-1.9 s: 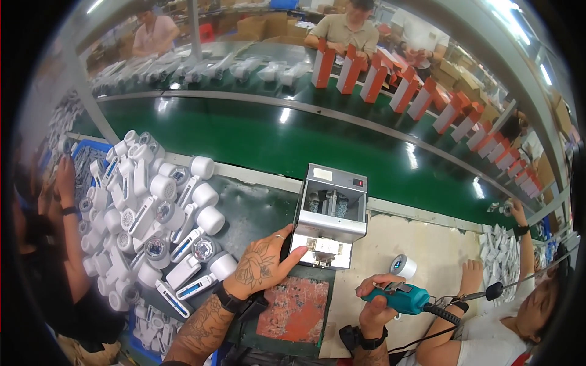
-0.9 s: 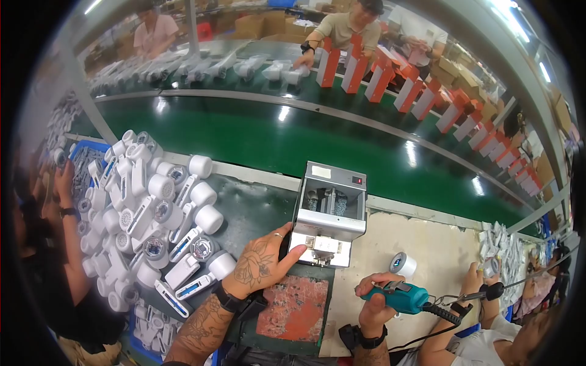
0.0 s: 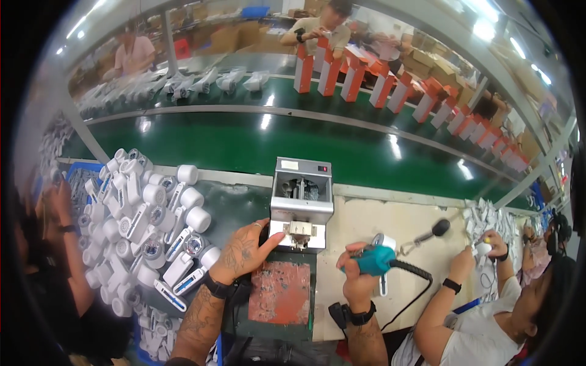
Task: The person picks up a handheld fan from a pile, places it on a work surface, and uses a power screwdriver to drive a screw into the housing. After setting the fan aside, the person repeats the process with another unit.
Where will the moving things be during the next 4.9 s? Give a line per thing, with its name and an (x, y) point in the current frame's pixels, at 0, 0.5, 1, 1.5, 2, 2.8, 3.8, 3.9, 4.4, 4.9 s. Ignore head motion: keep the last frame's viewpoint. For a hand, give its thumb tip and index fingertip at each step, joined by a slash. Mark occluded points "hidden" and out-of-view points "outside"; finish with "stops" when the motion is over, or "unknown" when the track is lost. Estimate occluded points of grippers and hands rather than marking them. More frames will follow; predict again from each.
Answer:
teal electric screwdriver: (372, 261) (409, 318) (407, 307) (401, 298) (352, 288) (350, 286) (338, 231) (343, 253) (337, 260) (340, 243)
white handheld fan: (383, 249) (383, 249) (376, 264) (313, 287) (304, 291) (301, 288) (300, 280) stops
left hand: (279, 236)/(265, 221) (383, 266)/(366, 250) (373, 271)/(365, 262) (305, 294)/(310, 281) (303, 297)/(304, 284) (304, 296)/(302, 282) (298, 291)/(296, 273) stops
right hand: (345, 264)/(354, 248) (392, 321)/(392, 298) (390, 306)/(394, 289) (402, 302)/(388, 268) (353, 300)/(334, 264) (344, 302)/(328, 258) (317, 227)/(311, 223) (328, 259)/(322, 239) (321, 265)/(320, 252) (324, 243)/(318, 231)

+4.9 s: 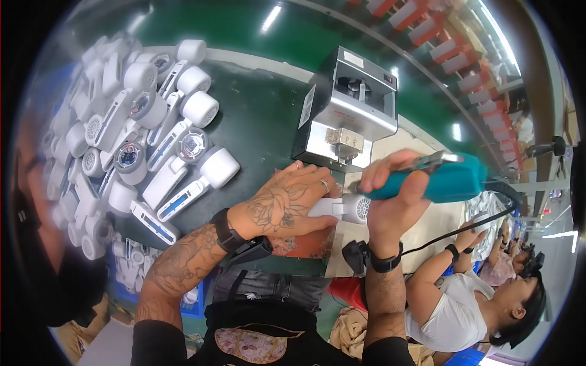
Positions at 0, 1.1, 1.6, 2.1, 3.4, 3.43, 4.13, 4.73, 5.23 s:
teal electric screwdriver: (428, 180) (421, 223) (423, 211) (470, 196) (440, 200) (437, 199) (433, 200) (432, 206) (430, 206)
white handheld fan: (334, 209) (332, 210) (335, 207) (282, 192) hidden hidden hidden hidden hidden
left hand: (331, 220)/(330, 197) (325, 215)/(331, 198) (331, 211)/(337, 194) (272, 215)/(271, 171) (323, 126)/(318, 102) (322, 126)/(318, 103) (319, 125)/(310, 129) (324, 127)/(312, 135) (321, 128)/(311, 135)
right hand: (421, 177)/(390, 156) (421, 236)/(388, 197) (406, 221)/(385, 196) (483, 192)/(468, 173) (443, 194)/(428, 161) (441, 195)/(427, 162) (443, 203)/(430, 169) (445, 209)/(429, 175) (435, 215)/(420, 176)

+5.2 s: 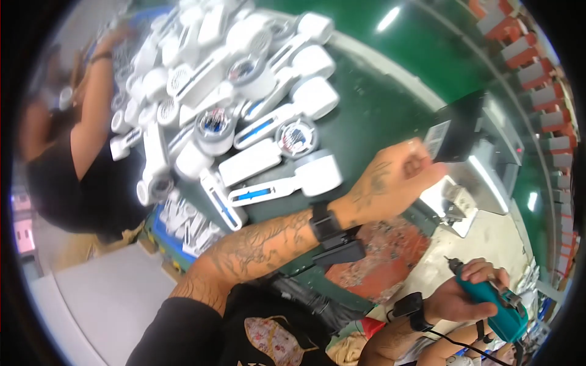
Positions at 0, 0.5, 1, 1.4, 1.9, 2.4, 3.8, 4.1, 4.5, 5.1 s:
teal electric screwdriver: (493, 302) (491, 303) (487, 301) (482, 268) (450, 356) (472, 331) (487, 323) (486, 324) (487, 324) (527, 290)
white handheld fan: hidden (487, 254) (487, 254) (487, 254) (481, 254) (444, 283) (409, 265) (409, 266) (409, 265) (418, 258)
left hand: (440, 171)/(426, 173) (426, 165)/(417, 171) (423, 162)/(414, 170) (456, 188)/(446, 186) (479, 269)/(477, 247) (434, 288)/(445, 275) (403, 272)/(416, 254) (402, 272)/(416, 256) (403, 272)/(406, 258) (411, 260)/(423, 241)
right hand: (492, 314)/(500, 264) (483, 310)/(495, 265) (477, 307)/(488, 258) (467, 280)/(474, 241) outside/(459, 321) (462, 337)/(475, 297) (477, 344)/(483, 269) (475, 344)/(482, 269) (476, 345)/(482, 269) (526, 306)/(514, 245)

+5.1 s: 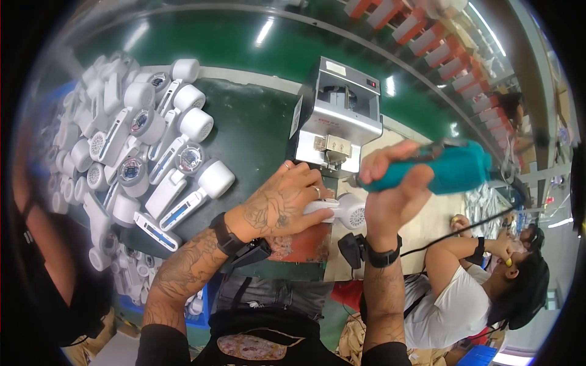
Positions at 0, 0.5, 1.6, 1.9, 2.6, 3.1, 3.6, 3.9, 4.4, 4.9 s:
teal electric screwdriver: (428, 171) (399, 142) (404, 190) (418, 160) (415, 219) (408, 218) (471, 212) (445, 194) (438, 188) (400, 190)
white handheld fan: (330, 210) (326, 214) (326, 213) (327, 214) (330, 212) (329, 212) (334, 228) (219, 123) (110, 132) (110, 132)
left hand: (325, 215)/(327, 196) (322, 224)/(325, 201) (321, 222)/(325, 201) (322, 221)/(323, 202) (323, 220)/(325, 203) (322, 220)/(329, 202) (324, 231)/(331, 211) (205, 160)/(201, 129) (189, 113)/(165, 93) (320, 147)/(309, 142)
right hand: (433, 179)/(394, 149) (384, 140)/(361, 128) (395, 194)/(371, 179) (408, 155)/(376, 132) (420, 234)/(386, 192) (408, 229)/(377, 205) (487, 213)/(468, 187) (451, 187)/(438, 173) (440, 181)/(428, 163) (433, 184)/(414, 166)

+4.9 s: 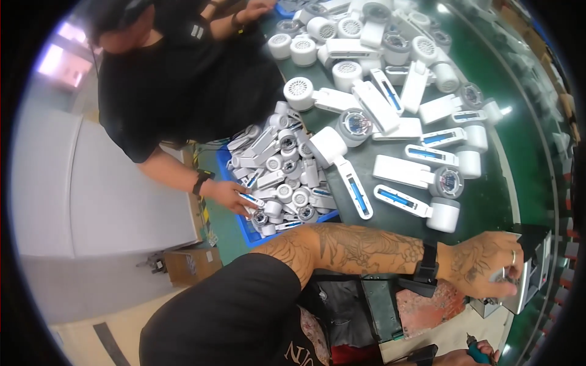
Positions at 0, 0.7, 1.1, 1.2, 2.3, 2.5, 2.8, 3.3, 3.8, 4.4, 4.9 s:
teal electric screwdriver: (478, 352) outside (477, 365) (477, 365) outside outside outside (473, 351) (478, 360) stops
left hand: (507, 287)/(507, 276) (498, 286)/(493, 281) (491, 274)/(488, 272) (489, 273)/(487, 271) (485, 263)/(488, 260) (482, 263)/(486, 259) (483, 267)/(488, 263) (497, 274)/(497, 268) stops
right hand: outside/(496, 349) outside/(491, 348) (477, 365)/(486, 345) (477, 365)/(486, 345) (473, 360)/(481, 342) (470, 365)/(479, 346) outside/(478, 350) outside/(490, 347) outside/(493, 346) unknown

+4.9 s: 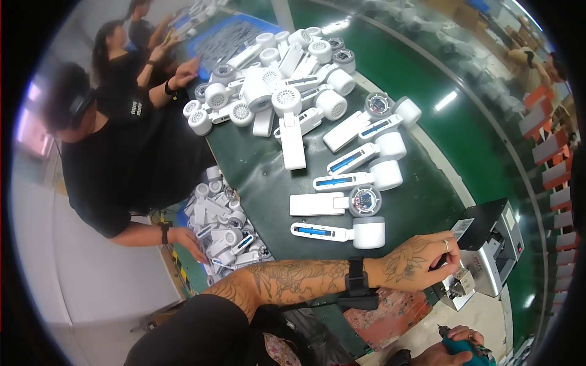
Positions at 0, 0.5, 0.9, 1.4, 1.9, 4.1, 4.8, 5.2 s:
teal electric screwdriver: (464, 352) (468, 353) (468, 356) (464, 358) (463, 356) outside (507, 306) (485, 355)
white handheld fan: hidden hidden hidden (514, 337) (514, 337) (447, 341) (420, 322) (422, 327)
left hand: (451, 269)/(450, 263) (450, 268)/(451, 262) (451, 268)/(451, 263) (445, 265)/(447, 260) (443, 262)/(444, 258) (424, 325)/(433, 316) (409, 323)/(417, 312) (412, 322)/(417, 312)
right hand: (471, 359)/(477, 333) (470, 357)/(476, 332) (468, 358)/(474, 333) (459, 357)/(469, 333) (455, 352)/(465, 329) (440, 364)/(450, 349) (501, 305)/(496, 278) (485, 355)/(483, 320)

